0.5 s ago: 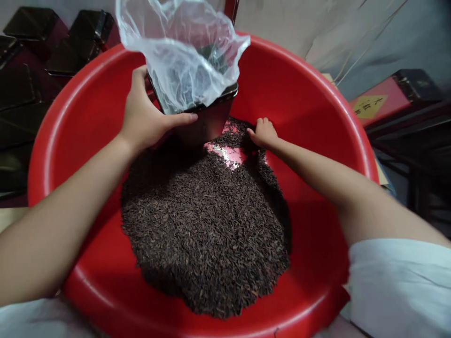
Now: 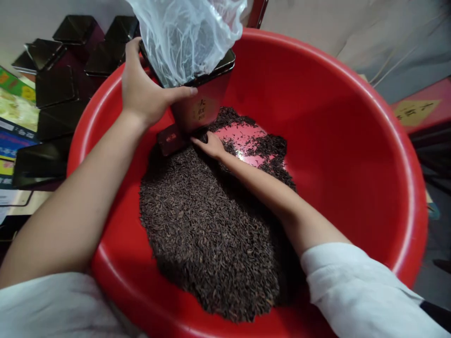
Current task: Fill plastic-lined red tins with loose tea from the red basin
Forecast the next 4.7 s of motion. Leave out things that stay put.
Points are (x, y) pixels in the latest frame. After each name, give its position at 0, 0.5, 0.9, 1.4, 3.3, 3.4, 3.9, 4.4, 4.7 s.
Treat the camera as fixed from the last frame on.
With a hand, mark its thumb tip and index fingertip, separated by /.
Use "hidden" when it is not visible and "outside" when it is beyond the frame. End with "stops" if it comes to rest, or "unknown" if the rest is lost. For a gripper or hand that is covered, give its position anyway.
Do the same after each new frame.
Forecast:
red tin lined with a plastic bag: (194, 75) (199, 83) (199, 82) (205, 91) (224, 135) (225, 136) (232, 140) (228, 148) (226, 123)
loose dark tea leaves: (215, 230) (219, 227) (217, 216) (219, 217) hidden hidden (257, 190) (248, 143) (229, 228)
left hand: (190, 104)/(150, 43) (190, 114)/(164, 57) (190, 116)/(165, 59) (199, 122)/(168, 54) (219, 153)/(202, 116) unknown
right hand: (190, 140)/(199, 136) (205, 200)/(206, 174) (241, 330)/(191, 261) (226, 203)/(213, 180) unknown

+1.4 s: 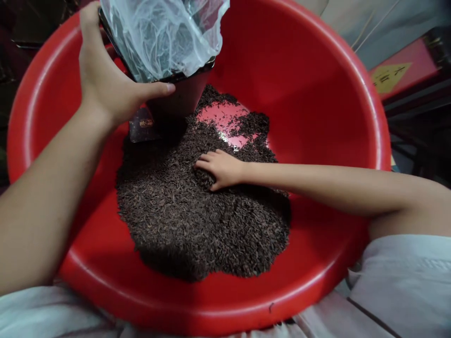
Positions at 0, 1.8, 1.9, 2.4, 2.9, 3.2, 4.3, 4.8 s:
red tin lined with a plastic bag: (168, 61) (199, 115) (200, 116) (208, 120) (205, 129) (199, 101) hidden hidden
loose dark tea leaves: (203, 202) hidden hidden (235, 170) (220, 120) (205, 212) (209, 211) (208, 215)
left hand: (168, 101)/(110, 10) (195, 135)/(172, 95) unknown

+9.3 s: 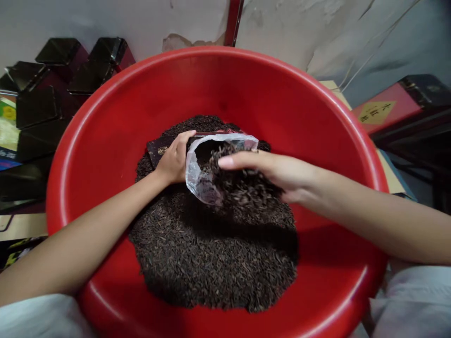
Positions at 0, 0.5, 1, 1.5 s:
red tin lined with a plastic bag: (211, 163) (200, 144) (189, 126) (195, 123)
loose dark tea leaves: (240, 180) (214, 235) stops
right hand: (216, 167)/(202, 163) (244, 112)/(243, 118) (243, 140)/(246, 136) (234, 166)/(243, 147)

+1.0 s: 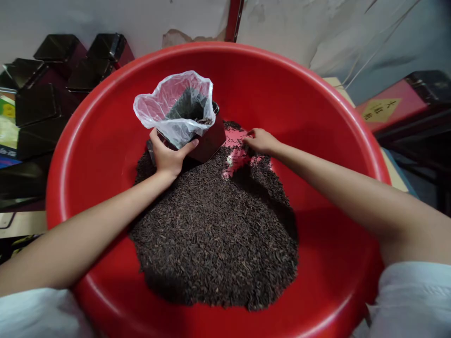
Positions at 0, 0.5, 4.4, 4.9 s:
red tin lined with a plastic bag: (189, 124) (195, 121) (209, 148) hidden
left hand: (198, 143)/(163, 128) (198, 143)/(168, 123) (208, 166)/(195, 125) unknown
right hand: (243, 139)/(246, 134) (234, 165)/(244, 146) unknown

